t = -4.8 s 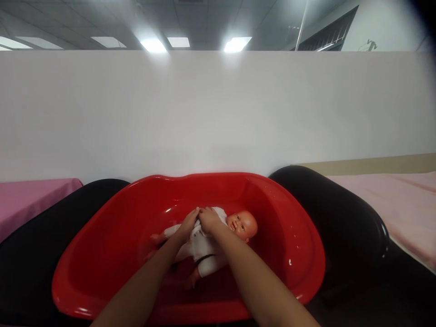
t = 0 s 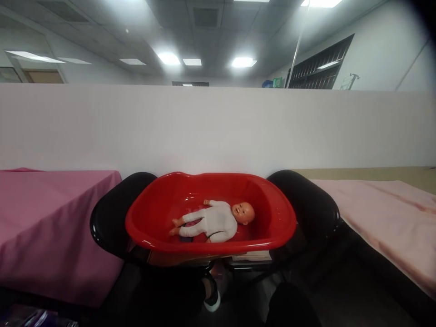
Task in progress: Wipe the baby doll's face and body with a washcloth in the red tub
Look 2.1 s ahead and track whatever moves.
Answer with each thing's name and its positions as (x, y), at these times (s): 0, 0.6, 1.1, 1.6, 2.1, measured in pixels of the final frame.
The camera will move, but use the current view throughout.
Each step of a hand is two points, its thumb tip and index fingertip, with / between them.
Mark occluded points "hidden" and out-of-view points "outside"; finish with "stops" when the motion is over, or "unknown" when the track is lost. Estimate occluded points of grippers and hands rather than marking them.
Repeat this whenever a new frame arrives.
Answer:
white patterned washcloth: hidden hidden hidden (245, 284) (222, 253)
right hand: (201, 257)/(192, 239) (195, 234)/(187, 227) unknown

